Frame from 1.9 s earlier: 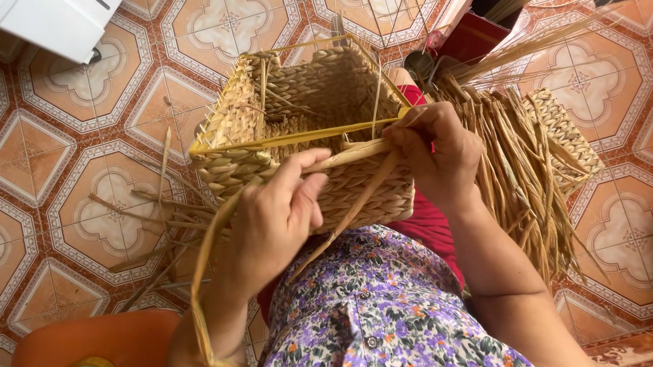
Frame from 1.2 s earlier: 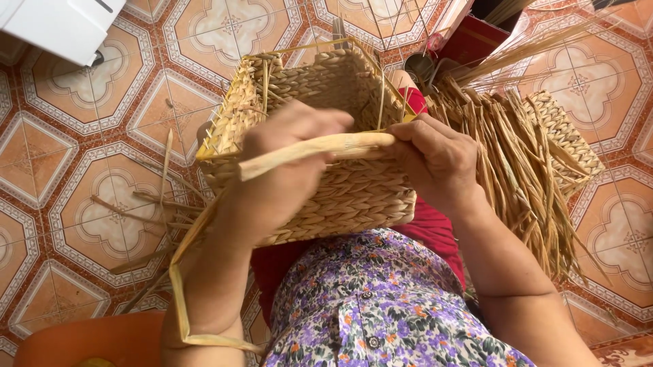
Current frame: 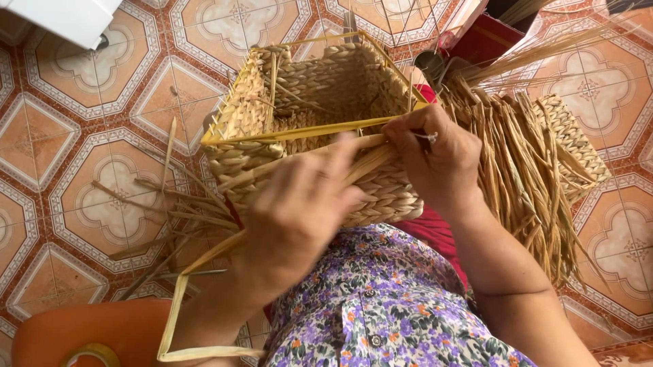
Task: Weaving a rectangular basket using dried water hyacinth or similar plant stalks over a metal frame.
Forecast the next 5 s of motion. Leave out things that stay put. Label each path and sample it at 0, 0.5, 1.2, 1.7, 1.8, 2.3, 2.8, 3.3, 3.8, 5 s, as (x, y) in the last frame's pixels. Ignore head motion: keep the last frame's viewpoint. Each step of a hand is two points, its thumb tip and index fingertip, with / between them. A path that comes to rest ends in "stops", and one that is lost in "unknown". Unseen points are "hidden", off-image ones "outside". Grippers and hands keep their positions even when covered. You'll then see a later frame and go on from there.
long water hyacinth stalk: (214, 253) (179, 238) (151, 212) (224, 155) (265, 156) (298, 217) (335, 237) (352, 237) (358, 206) (213, 195)
short water hyacinth stalk: (281, 165) (245, 150) (327, 163) (374, 171) (383, 172) (363, 210) (346, 227) (327, 246) (340, 234) (355, 209)
left hand: (343, 174)/(338, 137) (325, 159)/(332, 138) (344, 161)/(330, 146) (365, 176)/(360, 176) (365, 181)/(360, 177) (364, 150)/(353, 125) (384, 147)/(381, 128) (390, 154)/(381, 131) (387, 152)/(377, 132) (68, 289)/(106, 291)
right hand: (398, 123)/(403, 126) (373, 158)/(369, 130) (379, 141)/(386, 131) (393, 132)/(397, 125) (391, 138)/(394, 129) (404, 143)/(390, 126) (390, 127)/(367, 122) (381, 104)/(364, 105) (379, 121)/(356, 119) (416, 138)/(447, 74)

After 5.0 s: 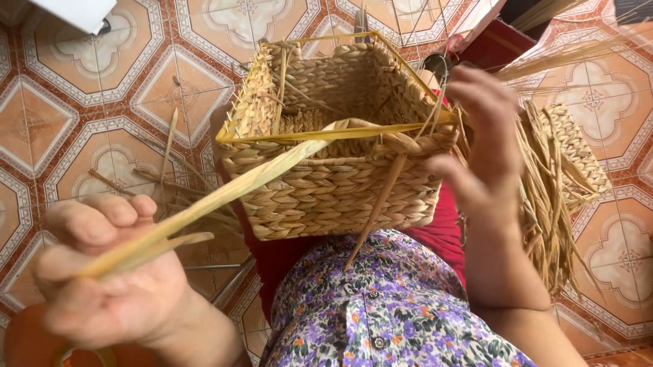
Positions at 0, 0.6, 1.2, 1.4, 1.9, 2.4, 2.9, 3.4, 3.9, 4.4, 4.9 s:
long water hyacinth stalk: (219, 197) (150, 205) (501, 129) (505, 129) (499, 145) (498, 157) (473, 216) (491, 198) (502, 205) (486, 228) (499, 217)
short water hyacinth stalk: (375, 209) (375, 209) (365, 222) (378, 158) (336, 157) (293, 156) (418, 99) (387, 107) (384, 104) (369, 110) (369, 113)
left hand: (69, 291)/(109, 293) (41, 253)/(124, 240) (405, 186)/(363, 173) (384, 163)/(364, 161) (352, 138)/(344, 134) (358, 135)/(352, 136) (367, 140)/(361, 124) (359, 137)/(362, 126) (371, 157)/(387, 135) (383, 169)/(395, 151) (391, 161)/(386, 139)
right hand: (428, 145)/(462, 82) (374, 143)/(403, 95) (516, 124)/(501, 127) (521, 126)/(500, 130) (517, 141)/(498, 145) (537, 164)/(528, 158) (479, 83)/(464, 74) (400, 101)/(391, 92) (393, 92)/(387, 82) (372, 95)/(373, 88) (381, 111)/(382, 104)

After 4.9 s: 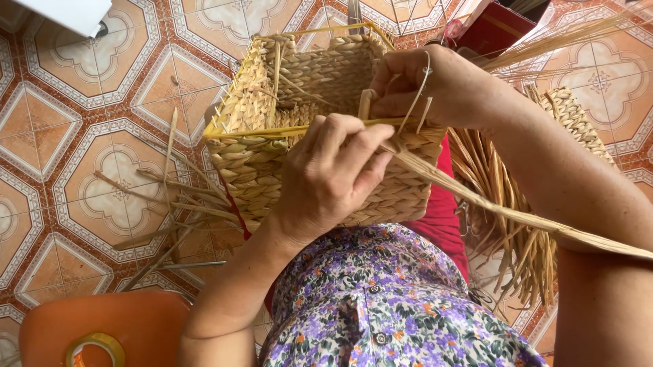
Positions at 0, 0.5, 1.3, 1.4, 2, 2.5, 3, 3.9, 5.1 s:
long water hyacinth stalk: (500, 210) (510, 240) (474, 263) (473, 249) (511, 159) (526, 183) (525, 115) (457, 154) (446, 171)
short water hyacinth stalk: (365, 104) (388, 107) (386, 158) (405, 138) (429, 152) (437, 162) (410, 156) (453, 141) (443, 128)
left hand: (389, 153)/(383, 130) (392, 146)/(384, 135) (372, 144)/(373, 123) (372, 143)/(381, 123) (391, 146)/(390, 146) (382, 133)/(396, 130) (397, 126)/(395, 120) (404, 131)/(411, 123) (423, 127)/(418, 109)
right hand: (379, 101)/(380, 94) (419, 133)/(418, 113) (439, 142)/(434, 149) (478, 118)/(468, 122) (491, 150)/(475, 149) (440, 160)/(433, 149) (415, 157)/(420, 164) (444, 159)/(453, 151) (446, 124)/(455, 122)

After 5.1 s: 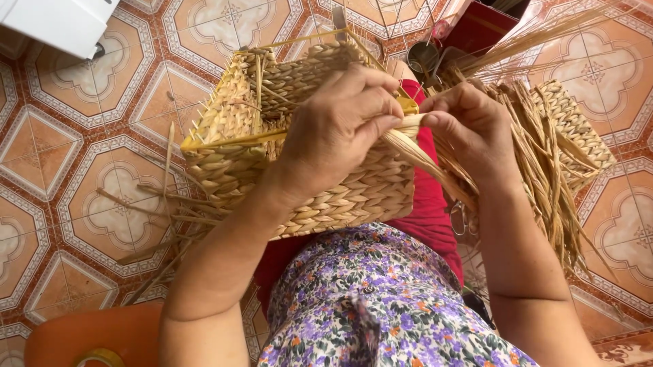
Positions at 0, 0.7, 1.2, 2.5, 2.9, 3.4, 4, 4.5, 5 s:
woven rectangular basket: (304, 133) (305, 128) (306, 129) (305, 132) (310, 127) (292, 130) stops
short water hyacinth stalk: (413, 121) (400, 116) (403, 115) (418, 109) (418, 109) (418, 109) (418, 109) (415, 107) (397, 123)
folded water hyacinth stalk: hidden hidden hidden hidden hidden hidden (477, 217) (420, 128) (398, 132)
left hand: (400, 123)/(394, 105) (334, 165)/(329, 142) (353, 155)/(354, 135) (348, 173)/(346, 149) (362, 132)/(369, 98) (267, 136)/(270, 134) (426, 230)/(427, 204) (369, 136)/(366, 111) (373, 155)/(371, 149)
right hand: (427, 120)/(437, 117) (424, 106)/(429, 103) (425, 104)/(428, 103) (509, 138)/(503, 138) (505, 143)/(504, 139) (493, 143)/(498, 143) (498, 221)/(493, 203) (424, 133)/(424, 107) (402, 126)/(412, 113)

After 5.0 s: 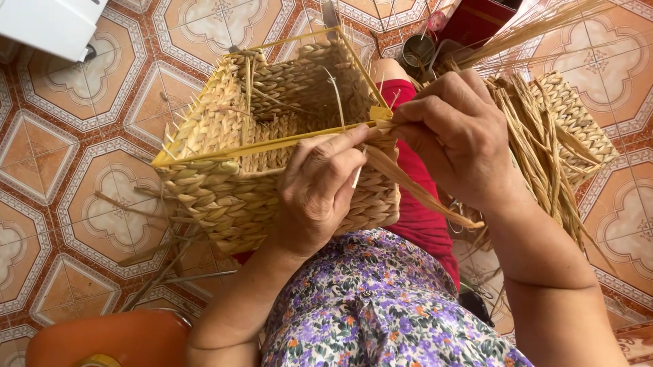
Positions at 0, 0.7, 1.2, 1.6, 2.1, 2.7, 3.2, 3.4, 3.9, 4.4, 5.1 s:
long water hyacinth stalk: (418, 192) (399, 192) (431, 153) (427, 173) (420, 205) (423, 207) (421, 210) (421, 210) (421, 210) (424, 214) (427, 209)
short water hyacinth stalk: (386, 126) (404, 118) (410, 132) hidden hidden hidden hidden hidden hidden hidden hidden
folded water hyacinth stalk: (388, 136) (404, 139) (452, 130) (393, 151) (511, 191) (570, 187) (507, 180) (509, 177) (494, 183) (484, 202) (427, 137)
left hand: (363, 159)/(360, 154) (362, 143)/(355, 138) (383, 152)/(392, 131) (372, 150)/(383, 144) (371, 166)/(392, 155) (378, 183)/(393, 161) (373, 171)/(384, 154) (374, 175)/(387, 151) (368, 164)/(379, 155) (385, 187)/(380, 166) (396, 200)/(387, 160)
right hand: (392, 128)/(401, 116) (383, 168)/(411, 153) (435, 137)/(442, 120) (403, 141)/(410, 137) (544, 173)/(508, 124) (494, 132)/(510, 127) (413, 134)/(407, 120) (435, 114)/(414, 115) (393, 128)/(386, 121) (394, 129)/(396, 131) (411, 101)/(409, 101)

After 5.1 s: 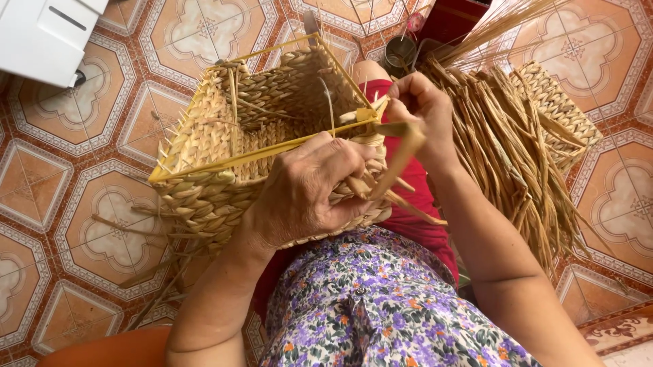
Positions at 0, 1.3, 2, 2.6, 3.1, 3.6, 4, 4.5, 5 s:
woven rectangular basket: (272, 143) (272, 156) (299, 140) (277, 144) (263, 146) (261, 153) (255, 151) (257, 151) (259, 155)
long water hyacinth stalk: (413, 209) (399, 165) (399, 165) (399, 165) (399, 165) (399, 165) (399, 165) (399, 165) hidden
folded water hyacinth stalk: (410, 138) (467, 81) (414, 90) stops
metal scissors: (459, 205) (459, 205) (459, 205) (452, 198) (494, 201) (431, 136) (370, 119) (408, 114) (350, 192)
left hand: (383, 202)/(370, 163) (321, 128)/(289, 36) (325, 145)/(328, 132) (347, 139)/(342, 135) (342, 129)/(339, 124) (350, 95)/(347, 89) (357, 100)/(353, 86) (300, 86)/(293, 66) (332, 121)/(332, 119)
right hand: (396, 102)/(394, 102) (471, 71)/(461, 83) (486, 175)/(487, 178) (447, 202)/(462, 200) (495, 213)/(495, 196) (468, 179)/(462, 109) (430, 154)/(411, 93) (435, 141)/(436, 89) (386, 193)/(364, 157)

